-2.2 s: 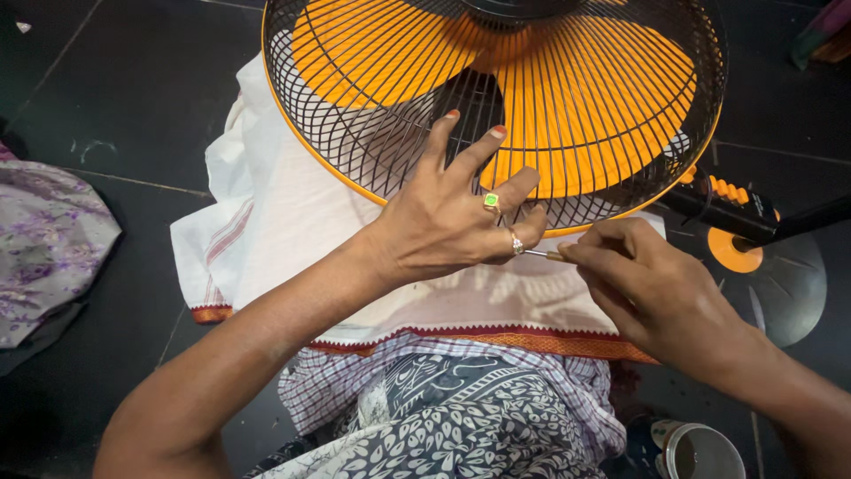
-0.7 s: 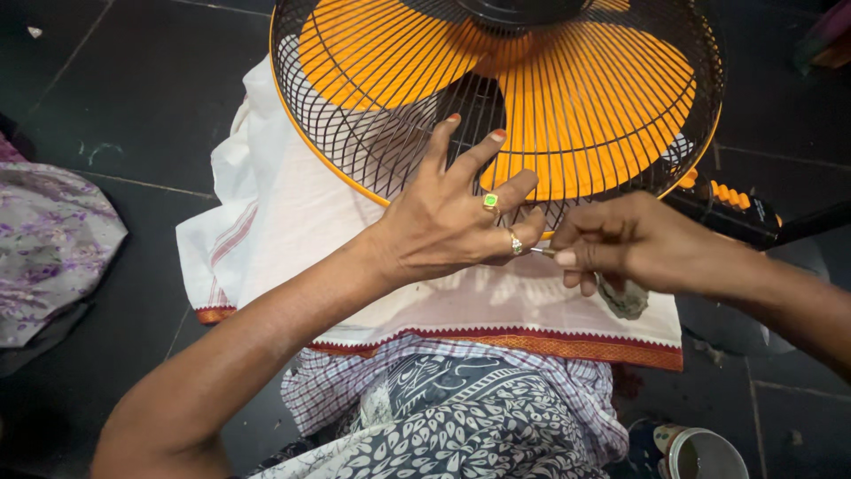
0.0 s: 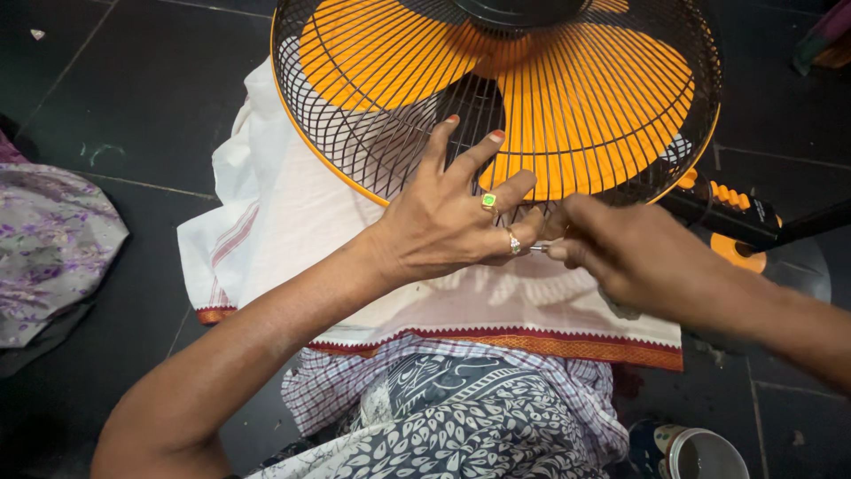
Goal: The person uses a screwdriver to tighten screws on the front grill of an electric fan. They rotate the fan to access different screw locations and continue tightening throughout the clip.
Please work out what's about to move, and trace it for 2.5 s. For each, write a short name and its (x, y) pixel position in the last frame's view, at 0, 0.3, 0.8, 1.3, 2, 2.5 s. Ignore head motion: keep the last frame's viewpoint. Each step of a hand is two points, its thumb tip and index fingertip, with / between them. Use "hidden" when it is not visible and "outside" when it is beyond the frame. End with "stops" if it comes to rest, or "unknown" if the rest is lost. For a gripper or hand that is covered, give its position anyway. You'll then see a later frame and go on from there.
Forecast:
yellow-handled screwdriver: (548, 249) (540, 249) (539, 250) (696, 287) (542, 261) hidden
right hand: (562, 256)/(552, 228) (554, 257)/(563, 238) (544, 267)/(558, 255) (574, 285)/(549, 257) (558, 276)/(568, 254) (547, 267)/(544, 253)

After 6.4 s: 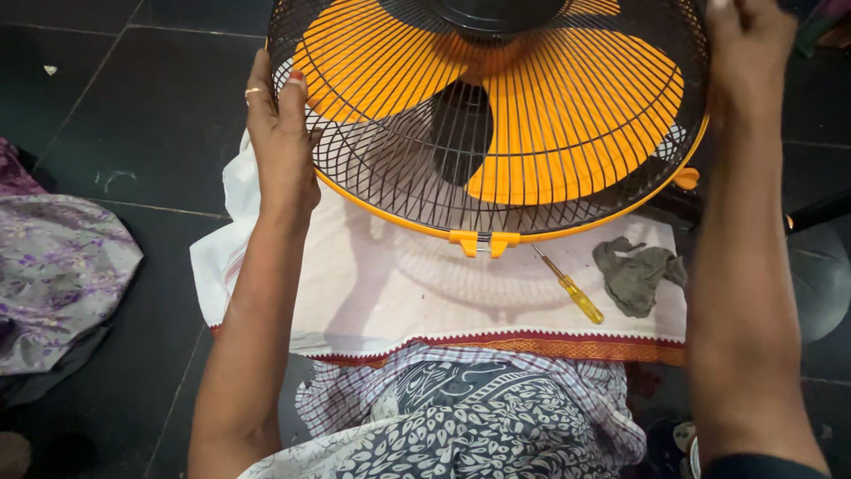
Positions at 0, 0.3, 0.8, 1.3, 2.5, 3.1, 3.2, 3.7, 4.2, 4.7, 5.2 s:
left hand: (293, 78)/(267, 51) (406, 216)/(396, 146) (463, 249)/(459, 164) (473, 250)/(485, 173) (473, 230)/(464, 227) (483, 245)/(496, 237) (485, 247)/(497, 240) (491, 240)/(472, 239) (491, 239)/(477, 242) (494, 242)/(475, 234) (491, 243)/(466, 242)

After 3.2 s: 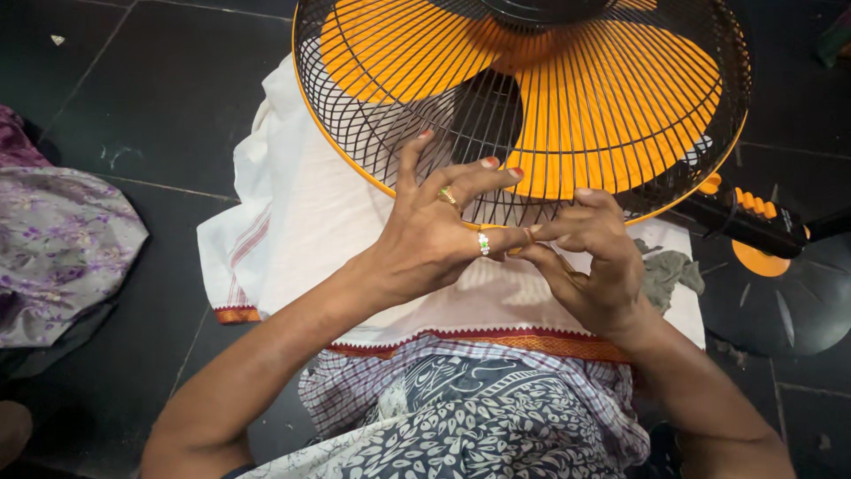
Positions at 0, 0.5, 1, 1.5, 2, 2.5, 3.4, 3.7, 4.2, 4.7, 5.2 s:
orange and black electric fan with wire grill: (523, 72) (526, 65) (529, 64) (528, 67) (528, 70) (512, 70) (459, 71) (458, 67) (489, 60) (526, 59) (540, 60)
left hand: (510, 248)/(523, 241) (516, 240)/(497, 238) (516, 240)/(502, 242) (520, 243)/(500, 234) (516, 244)/(491, 241) (514, 243)/(493, 226) (490, 222)/(489, 224) (491, 225)/(488, 222) (495, 233)/(493, 217) (499, 233)/(497, 216) (506, 229)/(506, 215)
right hand: (524, 248)/(567, 240) (529, 244)/(558, 238) (532, 262)/(533, 252) (530, 263)/(537, 250) (536, 255)/(546, 249) (538, 248)/(556, 242) (556, 239)/(565, 233) (552, 238)/(569, 224) (543, 239)/(568, 223) (539, 254)/(545, 248) (549, 240)/(559, 230)

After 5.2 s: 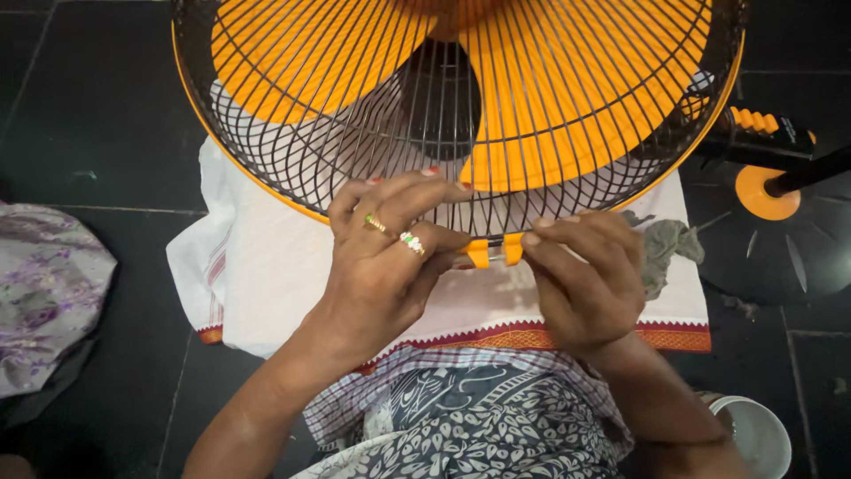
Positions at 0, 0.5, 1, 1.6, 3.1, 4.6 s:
orange and black electric fan with wire grill: (459, 40) (481, 32) (491, 27) (494, 26) (468, 48) (418, 53)
left hand: (466, 258)/(459, 247) (466, 250)/(468, 171) (468, 253)/(483, 135) (470, 251)/(490, 139) (477, 262)/(486, 143) (476, 267)/(494, 137)
right hand: (528, 251)/(534, 245) (514, 247)/(561, 237) (516, 248)/(528, 242) (518, 255)/(529, 242) (522, 252)/(527, 233) (558, 246)/(584, 206)

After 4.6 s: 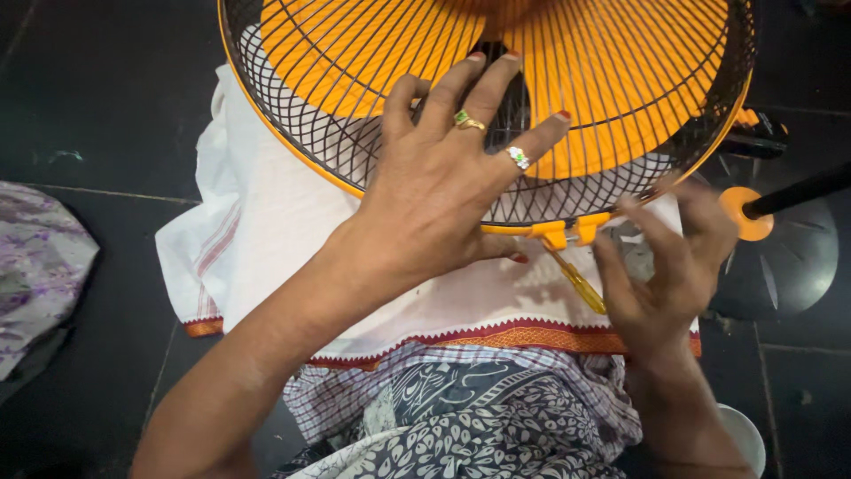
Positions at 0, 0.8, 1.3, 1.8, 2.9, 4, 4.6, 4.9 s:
orange and black electric fan with wire grill: (488, 37) (466, 32) (493, 25) (520, 18) (514, 5) (522, 14) (527, 5) outside
left hand: (521, 253)/(564, 123) (540, 240)/(562, 114) (529, 250)/(575, 134) (522, 188)/(573, 122) outside (510, 178)/(530, 116) (538, 200)/(547, 130) (549, 197)/(548, 115)
right hand: (596, 239)/(630, 200) (601, 207)/(630, 192) (585, 220)/(616, 197) (633, 200)/(657, 174) outside outside (586, 196)/(602, 194) (582, 199)/(581, 191)

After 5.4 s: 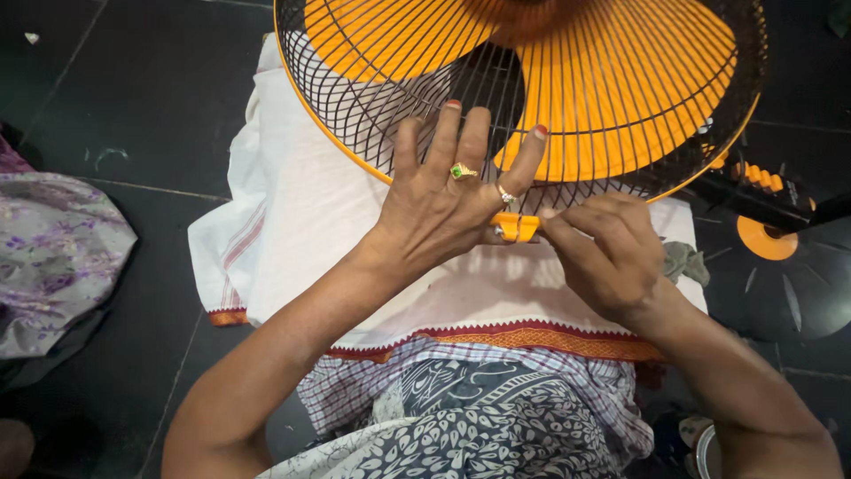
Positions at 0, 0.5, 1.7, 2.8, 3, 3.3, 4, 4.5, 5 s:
orange and black electric fan with wire grill: (520, 44) (509, 49) (463, 47) (487, 49) (492, 38) (501, 43) (506, 43) (500, 42) (486, 40)
yellow-handled screwdriver: hidden hidden (558, 267) (493, 272) stops
left hand: (525, 220)/(537, 136) (520, 197)/(545, 140) (522, 163)/(550, 136) (519, 186)/(556, 146) (521, 184)/(549, 146) (524, 182)/(553, 139) (536, 195)/(559, 127) (529, 182)/(558, 138) (523, 182)/(560, 139)
right hand: (545, 223)/(547, 219) (543, 224)/(555, 215) (561, 275)/(569, 264) unknown

